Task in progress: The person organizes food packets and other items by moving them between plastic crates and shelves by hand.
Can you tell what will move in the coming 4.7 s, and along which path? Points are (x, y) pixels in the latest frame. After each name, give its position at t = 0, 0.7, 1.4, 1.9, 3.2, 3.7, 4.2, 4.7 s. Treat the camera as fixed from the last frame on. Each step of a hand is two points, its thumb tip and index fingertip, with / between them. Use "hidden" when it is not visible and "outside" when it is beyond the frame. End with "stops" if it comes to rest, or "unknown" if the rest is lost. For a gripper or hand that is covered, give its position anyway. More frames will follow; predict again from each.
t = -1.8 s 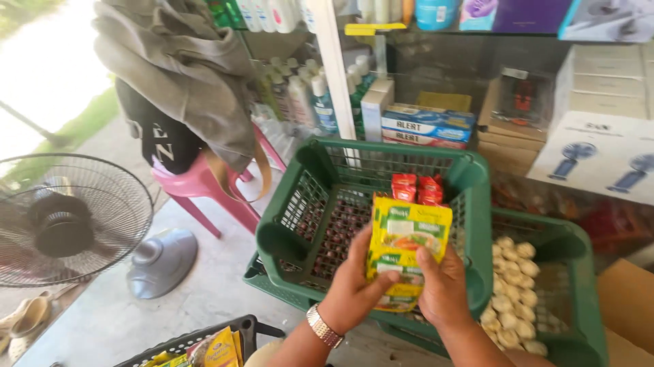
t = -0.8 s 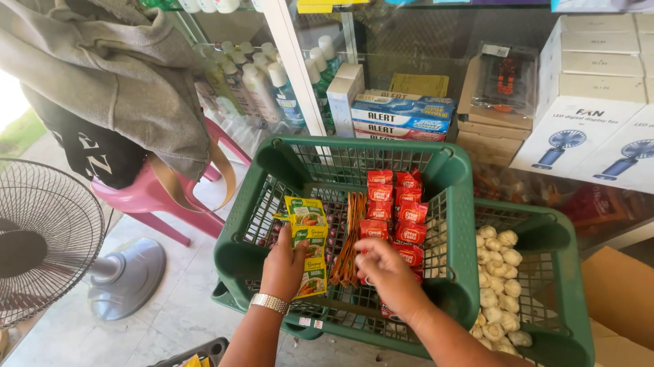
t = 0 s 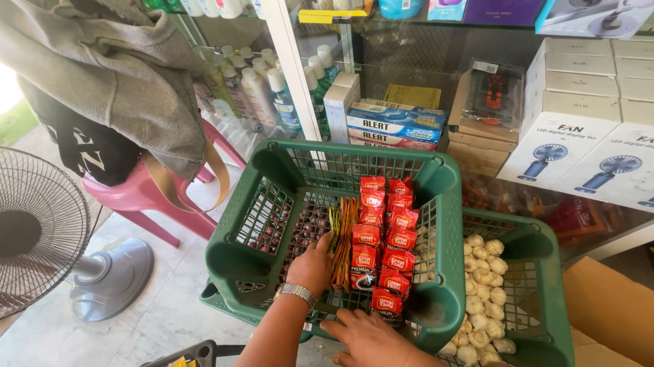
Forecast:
yellow Knorr sachet strip: (334, 234) (339, 225) (324, 234) (322, 244) stops
left hand: (330, 256)/(330, 232) (342, 259)/(349, 237) (343, 286)/(351, 260) outside outside outside outside outside
right hand: (343, 362)/(325, 326) (339, 362)/(322, 318) (356, 344)/(335, 304) (377, 314)/(365, 289) (371, 348)/(356, 314) (348, 359)/(336, 331) outside outside

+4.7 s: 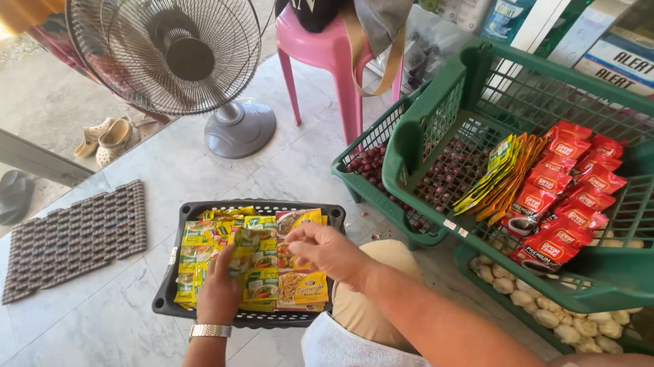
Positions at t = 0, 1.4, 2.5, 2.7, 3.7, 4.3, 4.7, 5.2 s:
yellow Knorr sachet strip: (241, 255) (330, 211) (337, 206) (334, 208) (358, 253) (350, 237) stops
yellow Knorr sachet strip: hidden (251, 264) (231, 258) (233, 261) (278, 236) (285, 233) (303, 236) (305, 232)
left hand: (233, 275)/(230, 243) (238, 258)/(232, 240) (217, 257)/(209, 247) (213, 260)/(206, 249) (263, 204)/(276, 175) (248, 185)/(259, 155) (278, 242)/(274, 208) (278, 254)/(259, 220)
right hand: (290, 249)/(287, 251) (317, 214)/(313, 202) (321, 205)/(317, 195) (318, 206)/(314, 196) (307, 220)/(287, 216) (326, 197)/(282, 209) (323, 197)/(293, 201) (337, 198)/(315, 200)

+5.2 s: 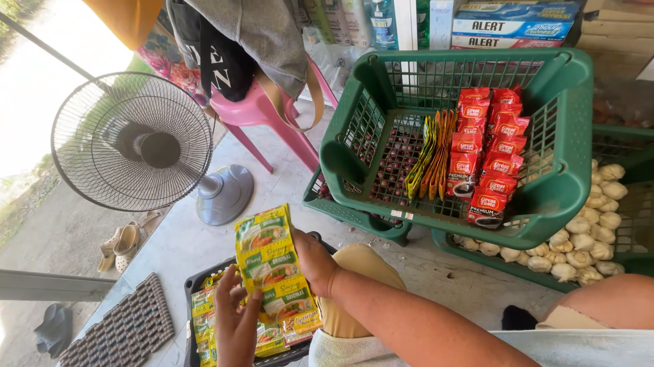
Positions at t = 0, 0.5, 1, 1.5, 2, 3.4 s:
yellow Knorr sachet strip: (274, 265) (273, 275) (289, 250) (302, 240) (357, 209) (411, 167)
yellow Knorr sachet strip: (273, 267) (274, 279) (290, 255) (302, 247) (361, 220) (407, 167)
left hand: (256, 293)/(234, 270) (261, 295)/(242, 275) (253, 305)/(264, 277) (265, 308)/(278, 274) (361, 236)/(352, 203) (409, 171)/(398, 162)
right hand: (288, 230)/(273, 238) (274, 285)/(260, 238) (295, 246)/(290, 216) (299, 249)/(301, 210) (362, 215)/(362, 170) (411, 251)/(399, 234)

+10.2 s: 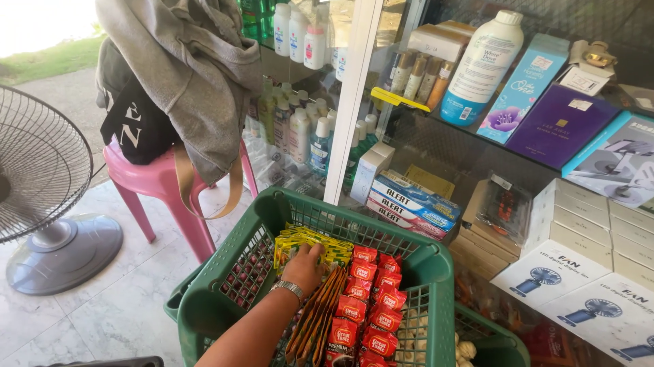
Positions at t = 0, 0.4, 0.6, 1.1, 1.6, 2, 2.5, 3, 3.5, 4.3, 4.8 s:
bunch of orange Tang sachets: (317, 316) (317, 316) (317, 316) (327, 316) (332, 317) (335, 316) (334, 309) stops
left hand: (324, 267)/(322, 251) (327, 271)/(326, 238) (329, 285)/(330, 247) (332, 307)/(337, 282) (333, 316)/(342, 284) (334, 317)/(343, 284) outside outside outside outside outside

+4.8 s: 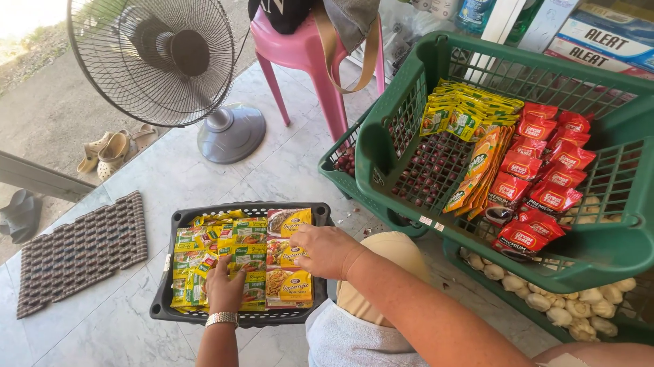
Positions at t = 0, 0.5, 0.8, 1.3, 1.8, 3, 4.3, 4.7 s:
yellow Knorr sachet strip: (248, 261) (248, 264) (249, 261) (249, 247) (288, 233) (299, 206) (459, 183) (468, 168)
left hand: (244, 272)/(228, 257) (243, 270)/(235, 264) (250, 268)/(239, 268) (247, 254)/(240, 260) (277, 246)/(278, 228) (288, 235)/(265, 206) (409, 269)/(416, 248) (408, 264)/(413, 251)
right hand: (298, 261)/(294, 246) (299, 259)/(295, 245) (299, 259)/(293, 244) (293, 231)/(305, 209) (298, 219)/(293, 196) (318, 213)/(309, 184) (466, 166)/(467, 153) (449, 182)/(452, 173)

